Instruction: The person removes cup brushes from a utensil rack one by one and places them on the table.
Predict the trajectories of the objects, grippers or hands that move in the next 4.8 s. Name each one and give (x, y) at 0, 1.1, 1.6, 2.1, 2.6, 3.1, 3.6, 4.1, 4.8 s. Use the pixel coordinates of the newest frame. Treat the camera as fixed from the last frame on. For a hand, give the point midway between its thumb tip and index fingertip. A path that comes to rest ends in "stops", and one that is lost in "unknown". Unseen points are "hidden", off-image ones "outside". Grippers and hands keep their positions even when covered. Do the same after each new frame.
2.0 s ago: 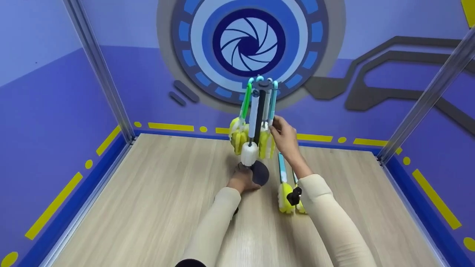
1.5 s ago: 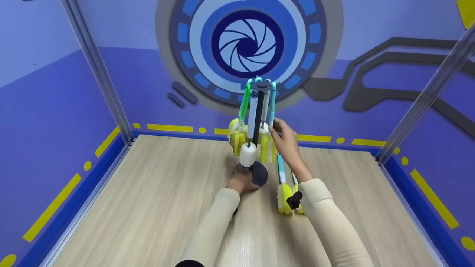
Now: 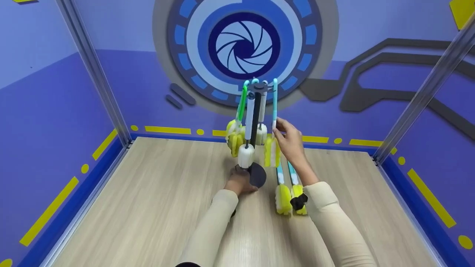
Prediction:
blue-handled yellow sponge brush: (274, 128) (284, 134) (287, 141) (294, 148) (300, 154) (308, 159) (312, 164) (315, 166) (318, 173)
right hand: (276, 126) (286, 132) (289, 140) (296, 146) (301, 152) (309, 157) (314, 162) (317, 163) (320, 170)

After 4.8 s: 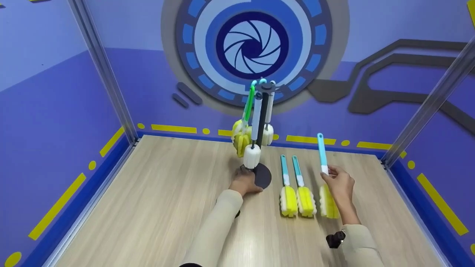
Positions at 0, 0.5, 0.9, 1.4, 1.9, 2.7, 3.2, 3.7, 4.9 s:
blue-handled yellow sponge brush: (325, 175) (325, 177) (322, 179) (319, 180) (318, 181) (317, 183) (311, 183) stops
right hand: (327, 172) (328, 174) (324, 175) (321, 177) (319, 178) (318, 180) (313, 180) stops

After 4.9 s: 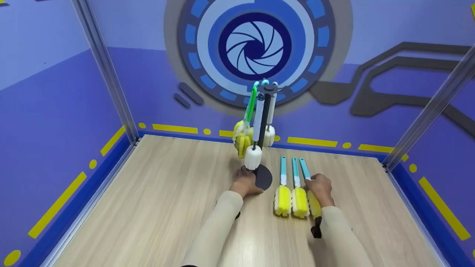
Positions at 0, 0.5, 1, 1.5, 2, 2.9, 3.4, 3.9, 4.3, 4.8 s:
right hand: (312, 182) (311, 175) (298, 159) (290, 145) (283, 134) (277, 122) (274, 117) stops

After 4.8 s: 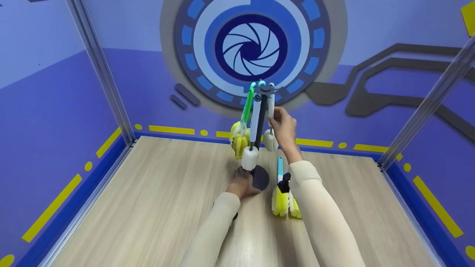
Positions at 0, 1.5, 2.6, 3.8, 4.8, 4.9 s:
white-handled white sponge brush: (271, 121) (278, 122) (288, 132) (296, 146) (307, 151) (309, 152)
right hand: (272, 116) (278, 115) (289, 126) (296, 139) (309, 144) (311, 145)

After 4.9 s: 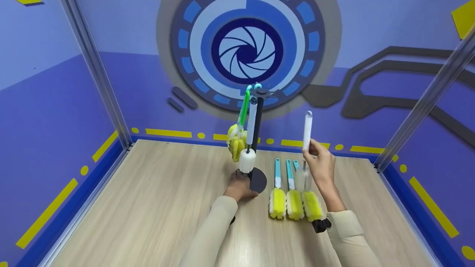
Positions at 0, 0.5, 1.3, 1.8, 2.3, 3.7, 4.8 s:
white-handled white sponge brush: (306, 154) (316, 156) (328, 161) (331, 166) (332, 172) (325, 182) (316, 189)
right hand: (308, 147) (317, 150) (331, 154) (334, 159) (336, 164) (327, 178) (319, 186)

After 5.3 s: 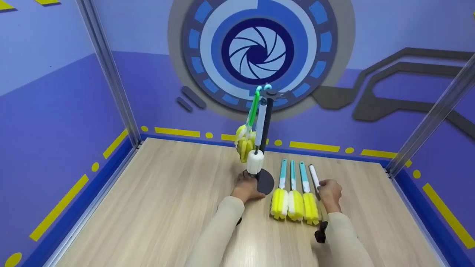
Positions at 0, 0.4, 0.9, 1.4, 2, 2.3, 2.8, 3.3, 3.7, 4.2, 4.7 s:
left hand: (260, 189) (260, 188) (259, 188) (260, 188) (259, 188) (260, 187) (260, 182) (252, 188) (251, 189) (248, 191) (243, 190)
right hand: (322, 188) (322, 189) (322, 190) (320, 187) (311, 182) (308, 183) (300, 183) (294, 187) (284, 188) (269, 185) (258, 183)

